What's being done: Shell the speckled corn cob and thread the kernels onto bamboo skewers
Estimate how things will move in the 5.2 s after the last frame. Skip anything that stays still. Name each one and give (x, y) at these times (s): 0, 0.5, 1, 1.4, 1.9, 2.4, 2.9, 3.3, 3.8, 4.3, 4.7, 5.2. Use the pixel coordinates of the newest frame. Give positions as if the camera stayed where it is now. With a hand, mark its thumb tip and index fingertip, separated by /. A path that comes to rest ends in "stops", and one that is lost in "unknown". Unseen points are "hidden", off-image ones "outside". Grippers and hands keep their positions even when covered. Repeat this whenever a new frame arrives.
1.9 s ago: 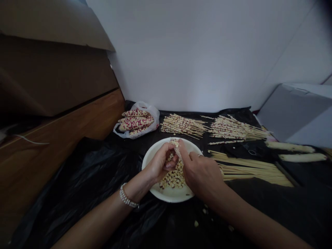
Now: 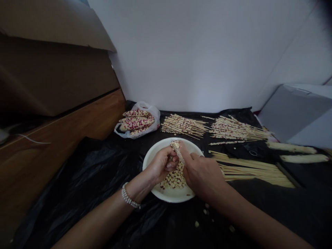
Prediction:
speckled corn cob: (180, 154) (183, 155) (182, 155) (183, 156) (181, 154) (181, 154) (183, 154) (180, 154) (180, 154) (184, 159) (186, 163) (183, 156)
left hand: (175, 155)/(172, 157) (174, 143)/(175, 149) (175, 153)/(173, 155) (174, 146)/(172, 152) (177, 147)/(176, 155) (178, 145)/(177, 155) (176, 147)/(177, 156) (178, 153)/(175, 156) (177, 151)/(175, 156) (173, 144)/(175, 152) (177, 147)/(175, 155) (173, 141)/(175, 147)
right hand: (188, 165)/(180, 143) (187, 163)/(182, 140) (187, 164)/(181, 141) (183, 162)/(181, 139) (189, 165)/(181, 142) (188, 165)/(181, 142) (189, 164)/(181, 141) (187, 166)/(180, 142) (188, 166)/(179, 143) (181, 162)/(180, 140) stops

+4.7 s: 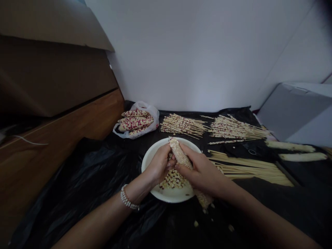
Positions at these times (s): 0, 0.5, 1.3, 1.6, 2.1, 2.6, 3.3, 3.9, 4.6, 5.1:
speckled corn cob: (185, 163) (182, 156) (182, 157) (180, 157) (181, 156) (186, 160) (184, 155) (183, 156) (184, 158) (181, 153)
left hand: (176, 147)/(174, 155) (172, 141)/(173, 147) (172, 144)/(172, 149) (173, 147)/(172, 155) (177, 142)/(179, 153) (180, 147)/(177, 157) (176, 144)/(176, 148) (177, 141)/(176, 153) (177, 153)/(175, 155) (173, 140)/(173, 150)
right hand: (181, 163)/(173, 143) (181, 161)/(180, 136) (182, 164)/(180, 140) (185, 167)/(180, 144) (187, 165)/(181, 143) (186, 164)/(180, 145) (186, 162)/(181, 139) (186, 164)/(181, 141) (186, 165)/(181, 141) (183, 159)/(179, 138)

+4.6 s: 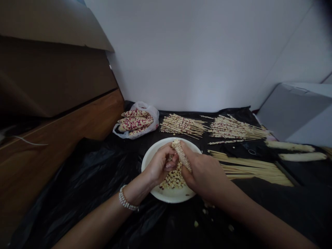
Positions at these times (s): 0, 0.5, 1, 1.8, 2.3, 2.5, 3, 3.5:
speckled corn cob: (184, 158) (181, 152) (177, 150) (178, 152) (179, 149) (176, 146) (174, 148) (183, 145)
left hand: (177, 153)/(175, 155) (173, 140)/(173, 150) (172, 146)/(173, 150) (176, 144)/(179, 152) (174, 145)/(173, 149) (173, 142)/(175, 147) (173, 150)/(172, 154) (174, 146)/(175, 151)
right hand: (186, 166)/(181, 142) (183, 159)/(179, 139) (183, 162)/(178, 142) (184, 163)/(178, 143) (186, 159)/(179, 140) stops

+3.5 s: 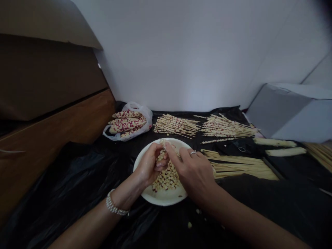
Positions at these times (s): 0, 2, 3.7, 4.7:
speckled corn cob: (169, 149) (307, 162) stops
left hand: (165, 147)/(166, 152) (176, 156)/(179, 153) (181, 162)/(179, 167) (173, 183)/(176, 179)
right hand: (179, 159)/(169, 144) (298, 134)/(303, 131) (205, 149)/(203, 152) (227, 163)/(229, 168)

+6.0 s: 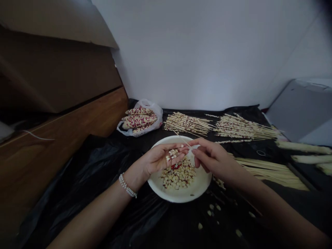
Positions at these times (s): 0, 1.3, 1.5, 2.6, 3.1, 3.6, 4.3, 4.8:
bamboo skewer: (213, 169) (207, 180) (208, 180) (207, 180) (208, 172) (227, 165) (232, 170) (233, 171)
handful of corn kernels: (172, 154) (166, 156) (166, 156) (166, 156) (170, 157) stops
left hand: (179, 149)/(185, 146) (173, 145)/(173, 141) (173, 146)/(173, 141) (173, 143)/(175, 141) (175, 147)/(181, 146) (173, 148)/(177, 143) stops
right hand: (193, 152)/(186, 146) (189, 160)/(179, 154) (189, 161)/(179, 154) (188, 161)/(178, 156) (194, 155)/(184, 153) (202, 156)/(193, 150) (203, 163)/(193, 157) (203, 165)/(193, 158)

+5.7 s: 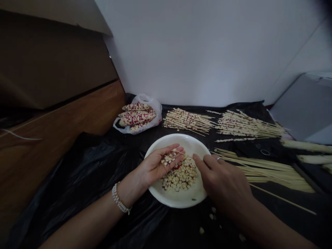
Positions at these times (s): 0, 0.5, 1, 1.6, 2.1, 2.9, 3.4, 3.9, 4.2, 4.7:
bamboo skewer: (245, 182) (247, 180) (249, 180) (252, 183) (250, 186) (246, 182) (247, 183) (248, 184) (248, 184) (251, 187)

